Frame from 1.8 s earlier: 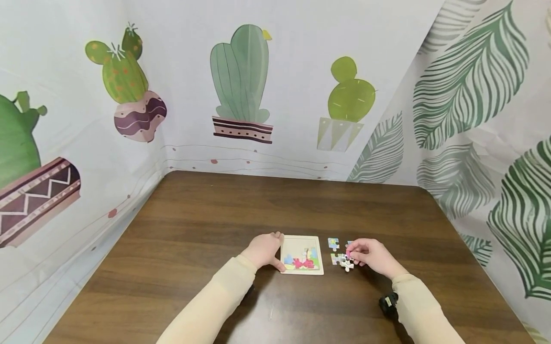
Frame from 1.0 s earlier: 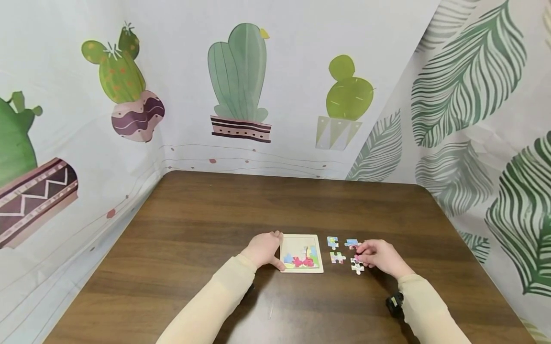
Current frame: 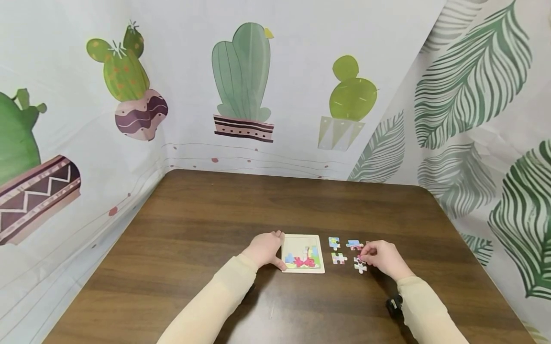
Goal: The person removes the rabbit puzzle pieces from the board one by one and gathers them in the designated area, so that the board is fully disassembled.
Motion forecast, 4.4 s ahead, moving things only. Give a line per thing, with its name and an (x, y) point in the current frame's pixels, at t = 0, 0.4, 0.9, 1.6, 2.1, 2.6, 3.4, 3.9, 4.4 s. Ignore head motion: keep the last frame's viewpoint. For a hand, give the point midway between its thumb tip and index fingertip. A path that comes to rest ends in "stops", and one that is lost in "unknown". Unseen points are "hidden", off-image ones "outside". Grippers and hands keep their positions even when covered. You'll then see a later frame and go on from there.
blue, yellow and white puzzle piece: (313, 252) (313, 252) (313, 252) (313, 252) (312, 251) (313, 253) (318, 253) (338, 255) (356, 257)
right hand: (363, 260) (352, 254) (329, 250) (313, 252) (313, 255) (314, 254) (319, 250) (339, 250) (357, 254)

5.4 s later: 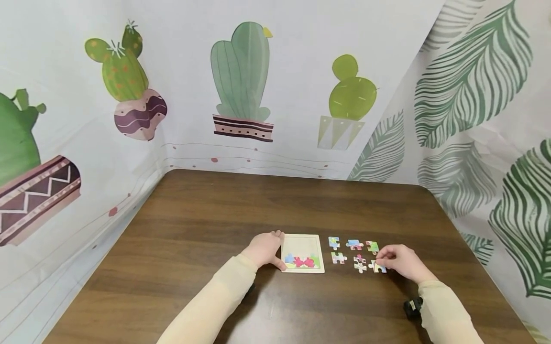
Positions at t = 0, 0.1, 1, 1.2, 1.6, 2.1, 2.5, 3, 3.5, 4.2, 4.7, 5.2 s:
blue and yellow corner puzzle piece: (289, 261) (289, 261) (289, 261) (289, 261) (289, 261) (289, 261) (289, 261) (289, 261) (289, 261) (290, 261) (299, 254) (325, 263)
right hand: (379, 264) (378, 264) (358, 250) (343, 247) (325, 244) (303, 247) (296, 251) (295, 261) (295, 263) (295, 259) (304, 252) (331, 261)

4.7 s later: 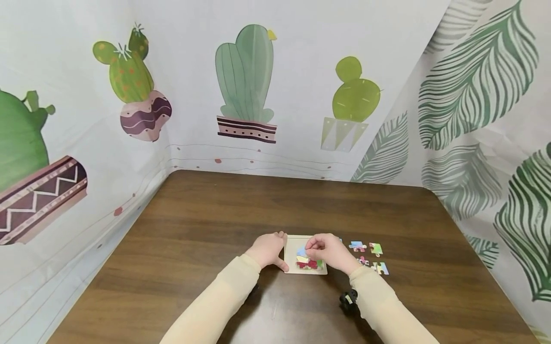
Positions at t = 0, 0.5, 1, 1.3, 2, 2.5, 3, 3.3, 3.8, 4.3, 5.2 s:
blue and yellow corner puzzle piece: (302, 255) (328, 264) (342, 272) stops
right hand: (307, 253) (334, 262) (347, 269) (348, 270) (347, 270) (337, 261) (314, 262) (308, 263) (308, 265) (309, 263) (322, 260)

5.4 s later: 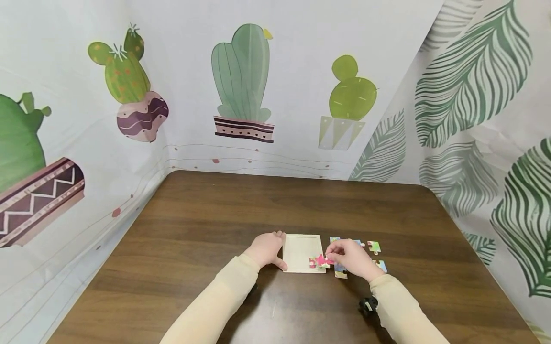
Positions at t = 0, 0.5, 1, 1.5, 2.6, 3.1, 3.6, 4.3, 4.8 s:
red puzzle piece: (324, 261) (349, 267) (363, 275) stops
right hand: (329, 259) (353, 266) (368, 273) (367, 274) (345, 261) (321, 258) (317, 259) stops

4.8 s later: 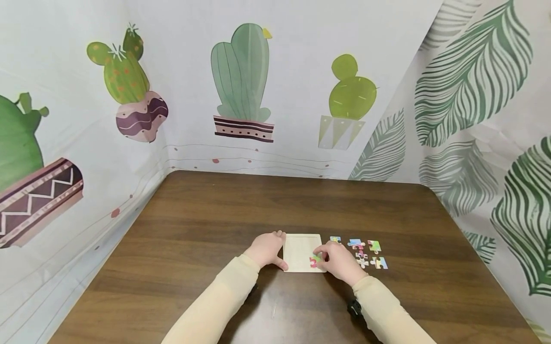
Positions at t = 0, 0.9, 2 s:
green and red corner puzzle piece: (317, 261) (328, 261) (377, 273)
right hand: (316, 262) (328, 254) (377, 266)

